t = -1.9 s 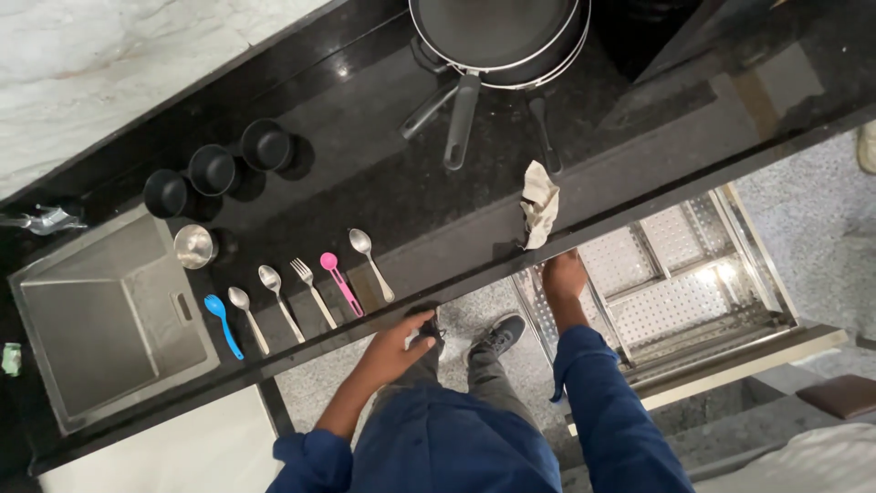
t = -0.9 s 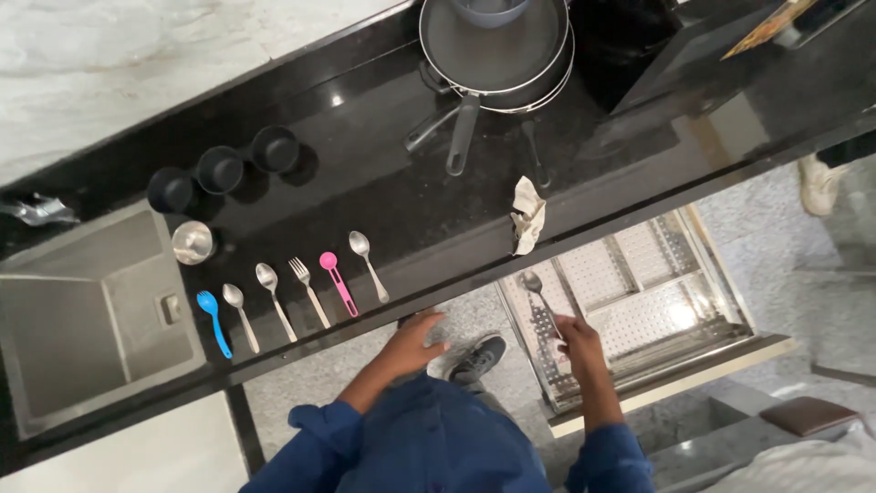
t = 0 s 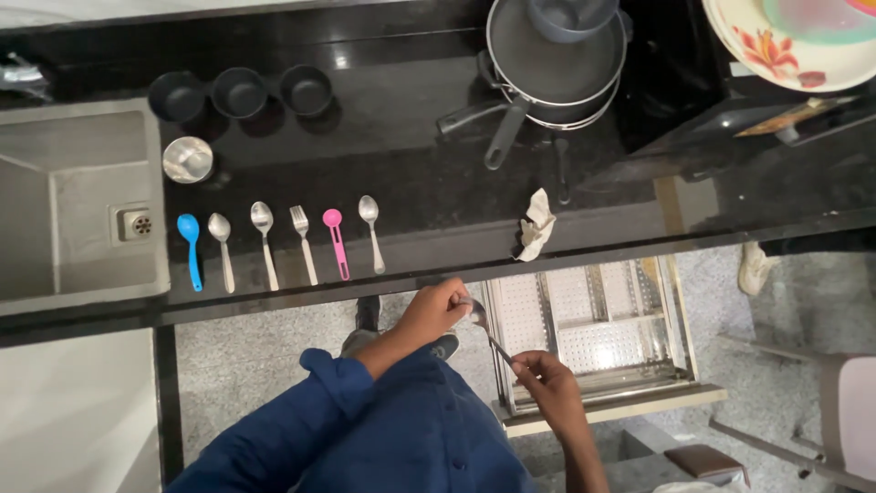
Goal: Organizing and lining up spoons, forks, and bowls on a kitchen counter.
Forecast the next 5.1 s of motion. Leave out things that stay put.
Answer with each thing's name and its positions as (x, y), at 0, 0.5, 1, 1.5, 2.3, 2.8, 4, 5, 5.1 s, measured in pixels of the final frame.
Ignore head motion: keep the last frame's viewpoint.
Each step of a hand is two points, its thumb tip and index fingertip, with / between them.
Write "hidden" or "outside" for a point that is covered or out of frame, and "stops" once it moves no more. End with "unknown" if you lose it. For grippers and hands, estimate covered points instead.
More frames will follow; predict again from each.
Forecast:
steel spoon: (491, 337) (470, 319) (411, 306) (363, 294) (347, 271) (348, 249) (349, 238) (335, 186) (336, 187)
left hand: (470, 308)/(463, 300) (442, 299)/(440, 295) (351, 271)/(352, 266) (283, 251)/(286, 246) (276, 264)/(279, 225) (284, 289)/(287, 277) (277, 281)/(275, 274) (280, 267)/(288, 246) (271, 267)/(279, 258)
right hand: (516, 366)/(514, 362) (462, 331)/(468, 329) (392, 319)/(399, 319) (340, 319)/(346, 314) (303, 286)/(307, 277) (297, 263)/(302, 252) (305, 238)/(311, 232) (294, 187)/(300, 184) (295, 187)/(302, 182)

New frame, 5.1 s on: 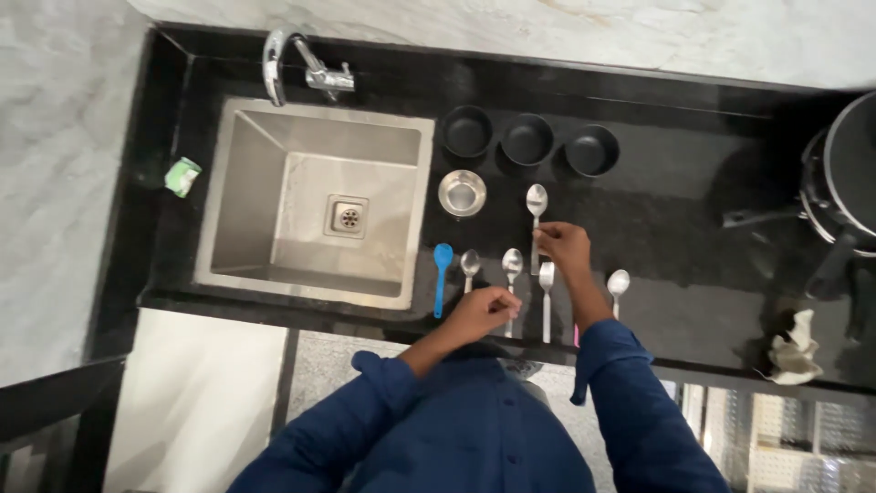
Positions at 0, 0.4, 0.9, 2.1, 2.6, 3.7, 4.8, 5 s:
steel spoon: (535, 226) (535, 226) (536, 224) (512, 224) stops
steel fork: hidden hidden hidden hidden hidden (770, 422) (717, 459) (690, 419)
left hand: (513, 311)/(518, 302) (504, 319)/(503, 317) (507, 317)/(499, 321) (589, 384)/(591, 382) (638, 407)/(641, 387) (678, 436)/(678, 427) (659, 400)/(651, 386) (643, 394)/(633, 364)
right hand: (535, 231)/(538, 226) (534, 231)/(537, 225) (536, 229)/(540, 225) (696, 421)/(685, 420) (731, 426)/(732, 420) (722, 408)/(720, 406) (664, 459)/(659, 446) (646, 432)/(642, 420)

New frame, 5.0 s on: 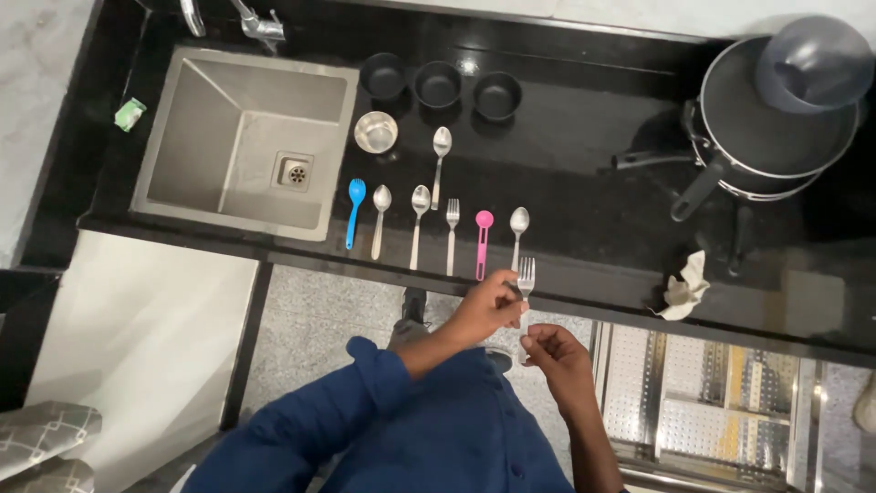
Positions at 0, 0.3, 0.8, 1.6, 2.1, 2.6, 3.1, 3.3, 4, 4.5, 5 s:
steel fork: (524, 294) (481, 269) (454, 202) (462, 173) (461, 172) (459, 170) (467, 175) stops
left hand: (524, 305)/(520, 280) (485, 273)/(485, 250) (445, 261)/(457, 228) (407, 242)/(412, 243) (400, 243)/(405, 243) (403, 251)/(408, 253) (405, 256)/(411, 259) (406, 256)/(410, 257) (494, 310)/(497, 310) (503, 348)/(505, 345) (470, 370)/(473, 367)
right hand: (528, 341)/(528, 333) (487, 289)/(488, 281) (461, 215)/(465, 206) (472, 187)/(473, 176) (468, 182)/(473, 178) (465, 181)/(471, 181) (470, 181)/(474, 184) (490, 194)/(493, 198) (627, 362)/(626, 365) (613, 332)/(622, 326) (598, 317)/(604, 310)

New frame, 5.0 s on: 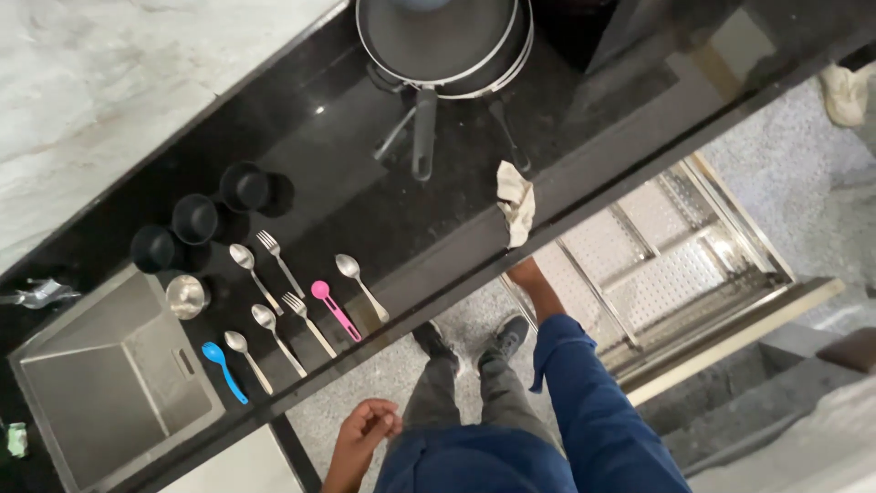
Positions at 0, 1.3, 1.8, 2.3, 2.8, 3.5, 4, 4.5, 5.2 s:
steel cutlery drawer with dividers: (657, 271) (644, 278) (607, 241) hidden hidden hidden hidden hidden hidden
steel perforated basket drawer: hidden hidden hidden hidden hidden (595, 239) (597, 278) (604, 297) (620, 321)
left hand: (388, 418)/(394, 411) (550, 292)/(562, 247) (572, 274)/(567, 226) (546, 253)/(572, 220) (531, 249)/(559, 219) (539, 248)/(572, 216) (539, 247)/(575, 218) stops
right hand: (502, 258)/(504, 248) (666, 316)/(677, 312) (638, 268)/(616, 257) (623, 231)/(591, 222) (580, 241)/(562, 239) (570, 257)/(566, 263) (623, 326)/(619, 332) (650, 361)/(642, 370) (687, 400)/(677, 409)

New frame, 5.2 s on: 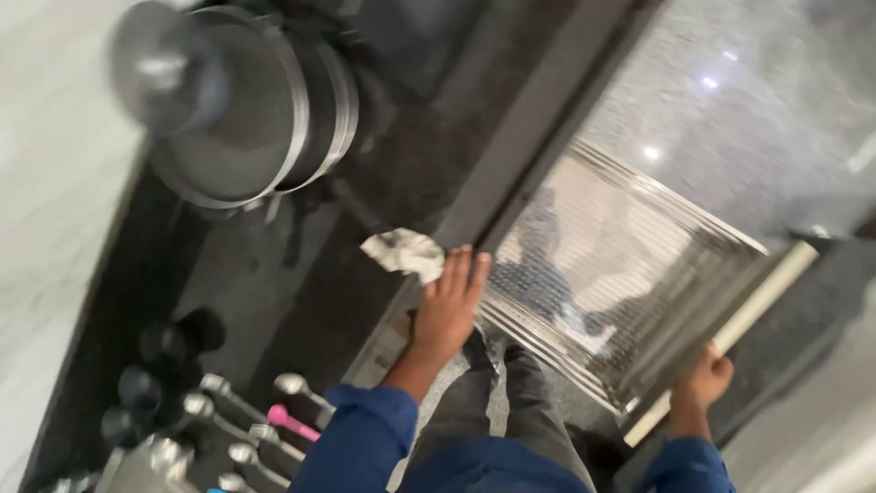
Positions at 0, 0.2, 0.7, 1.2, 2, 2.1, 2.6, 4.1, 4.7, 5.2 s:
steel perforated basket drawer: (616, 281) (619, 275) (553, 233) (544, 228) hidden hidden hidden hidden hidden hidden
left hand: (463, 295)/(478, 256) (459, 293)/(476, 255) (458, 296)/(468, 256) (458, 294)/(465, 253) (457, 291)/(464, 252) (462, 288)/(465, 250) (456, 312)/(466, 277) (416, 330)/(428, 300) (399, 379)/(422, 349) (411, 370)/(438, 339)
right hand: (711, 343)/(705, 353) (713, 331)/(705, 336) (562, 253)/(555, 250) (550, 245)/(540, 243) (475, 258)/(478, 246) (477, 265)/(478, 255) (531, 320)/(524, 313) (498, 319)/(499, 311) (478, 292)/(476, 284) (478, 287)/(479, 280)

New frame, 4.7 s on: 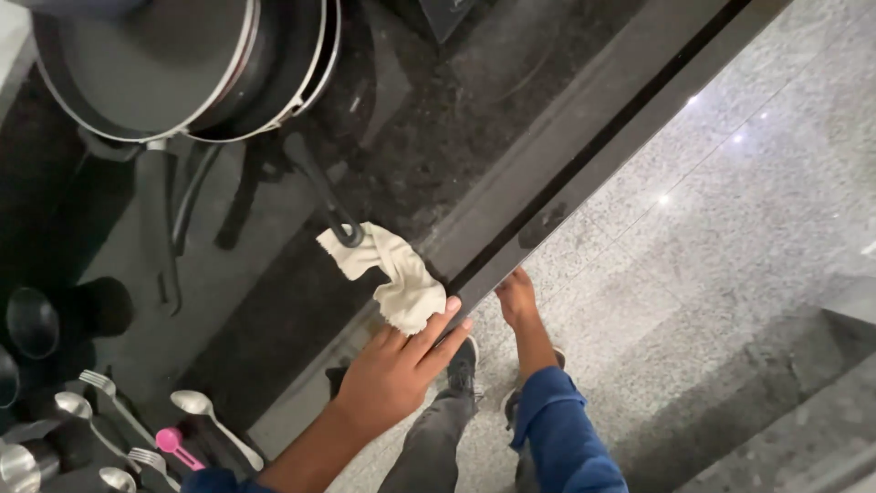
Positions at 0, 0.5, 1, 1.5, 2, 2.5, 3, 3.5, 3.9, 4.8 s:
steel basket drawer with wire rack: hidden hidden (590, 241) (625, 255) (605, 241) hidden hidden hidden hidden hidden
left hand: (424, 351)/(462, 318) (443, 342)/(485, 310) (495, 286)/(528, 254) (486, 271)/(517, 240) (478, 284)/(492, 243) (439, 296)/(466, 254) (453, 281)/(460, 260) (344, 354)/(357, 344) (314, 389)/(319, 384) (283, 410)/(254, 392)
right hand: (503, 265)/(500, 257) (502, 260)/(504, 252) (606, 300)/(608, 302) (687, 357)/(694, 366) (645, 303)/(637, 315) (527, 211)/(501, 214) (499, 349)/(503, 327) (541, 283)/(538, 271) (504, 155)/(498, 152) (477, 148)/(469, 146)

